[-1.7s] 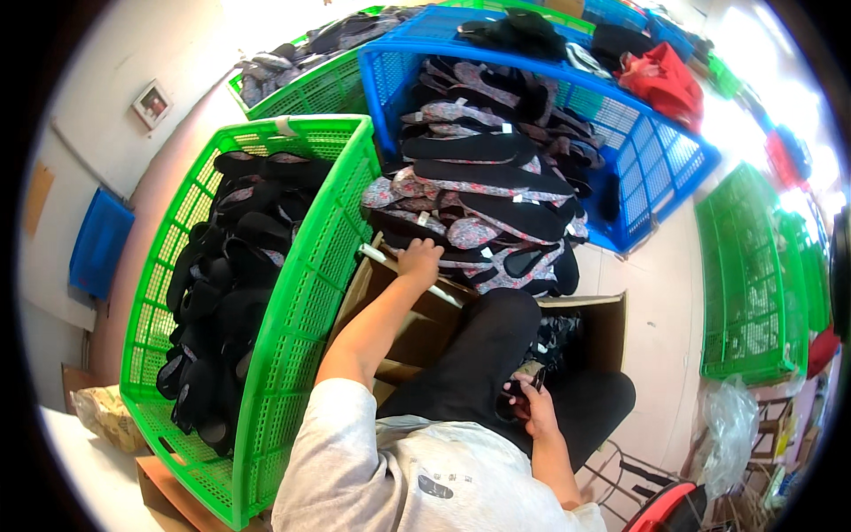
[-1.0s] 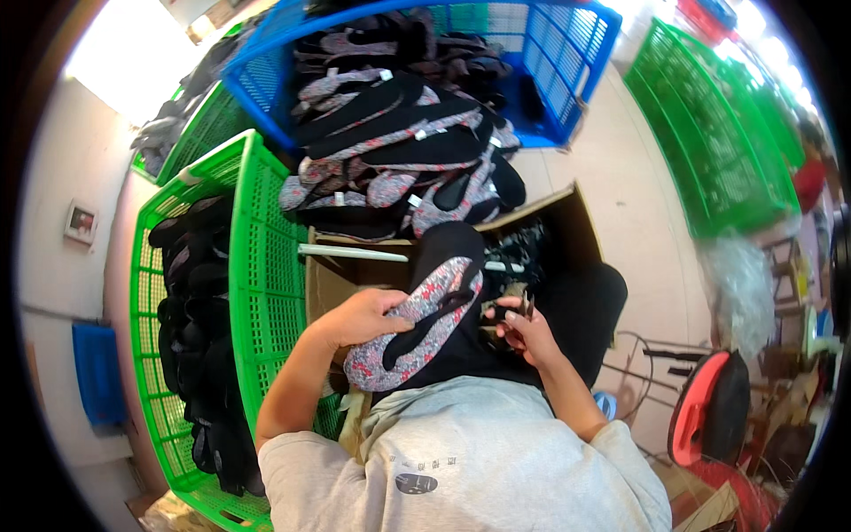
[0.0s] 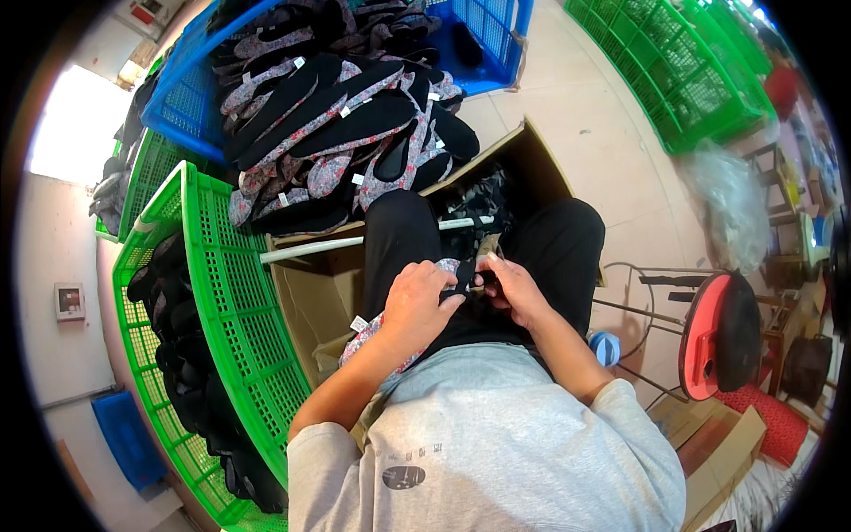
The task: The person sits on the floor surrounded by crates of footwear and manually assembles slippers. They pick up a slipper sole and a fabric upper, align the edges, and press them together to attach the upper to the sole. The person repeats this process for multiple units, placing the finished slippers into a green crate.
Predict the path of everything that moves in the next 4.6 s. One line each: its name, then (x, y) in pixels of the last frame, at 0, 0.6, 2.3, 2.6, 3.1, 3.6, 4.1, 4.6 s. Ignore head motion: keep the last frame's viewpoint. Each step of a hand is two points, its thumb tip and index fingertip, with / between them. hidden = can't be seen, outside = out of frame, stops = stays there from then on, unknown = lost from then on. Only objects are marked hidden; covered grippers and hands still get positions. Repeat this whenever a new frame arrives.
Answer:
floral and black fabric slipper upper: (406, 317) (405, 316) (422, 330) stops
small dark scissors: (487, 278) (503, 271) (480, 276) (480, 275) (480, 278) stops
left hand: (457, 300)/(451, 284) (459, 298)/(455, 280) (470, 270)/(454, 282) (473, 267)/(459, 277) (474, 267)/(460, 277) (474, 265)/(461, 276) (469, 256)/(463, 266) (451, 290)/(469, 266)
right hand: (487, 256)/(478, 271) (483, 281)/(483, 277) (478, 282)/(482, 292) (477, 276)/(479, 291) (478, 279)/(481, 291) (479, 279)/(481, 287) (482, 277)/(483, 286) (488, 274)/(479, 282)

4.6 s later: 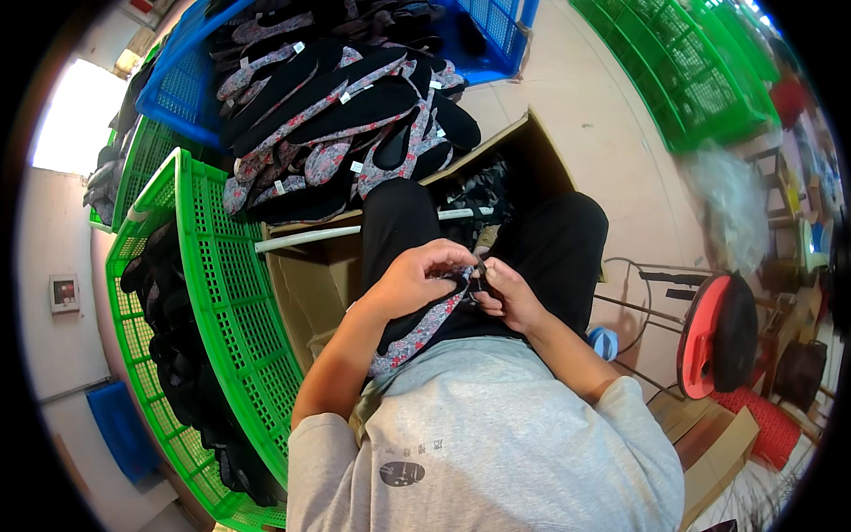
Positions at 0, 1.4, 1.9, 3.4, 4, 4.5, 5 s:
floral and black fabric slipper upper: (418, 323) (410, 316) (410, 315) (398, 310) stops
small dark scissors: (480, 275) (450, 275) (449, 273) (462, 278) (463, 276) (467, 284) (462, 290)
left hand: (451, 283)/(470, 258) (425, 265)/(438, 249) (428, 263)/(438, 249) (435, 280)/(431, 274) (436, 281)/(432, 272) (441, 282)/(444, 271) (437, 286)/(434, 282)
right hand: (490, 267)/(480, 275) (449, 284)/(450, 280) (448, 282)/(449, 279) (471, 286)/(472, 276) (469, 280)/(469, 277) (475, 288)/(468, 282) (477, 296)/(469, 296)

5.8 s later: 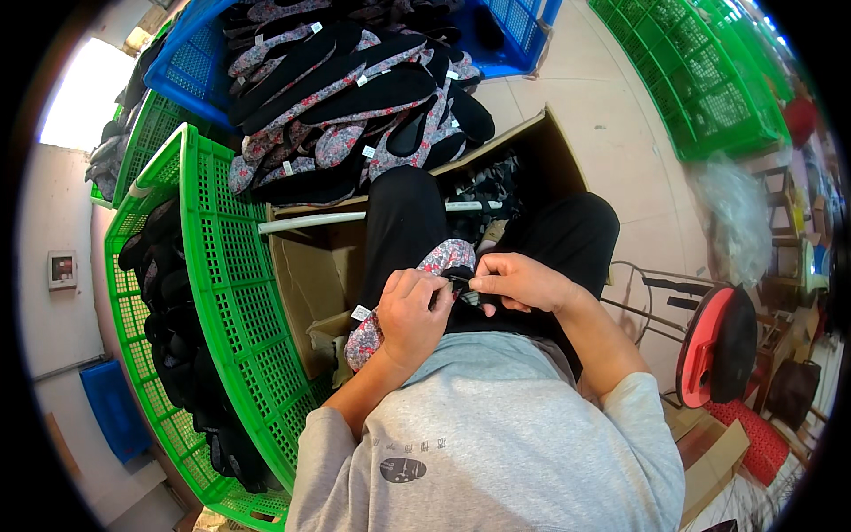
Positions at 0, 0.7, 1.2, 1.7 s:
small dark scissors: (468, 283) (465, 282) (465, 282) (484, 253)
left hand: (445, 287)/(443, 285) (444, 287)/(441, 287) (444, 288)/(442, 288) (439, 246)/(439, 247)
right hand: (474, 282)/(485, 291) (471, 281)/(484, 288) (471, 281)/(483, 288) (490, 247)/(481, 251)

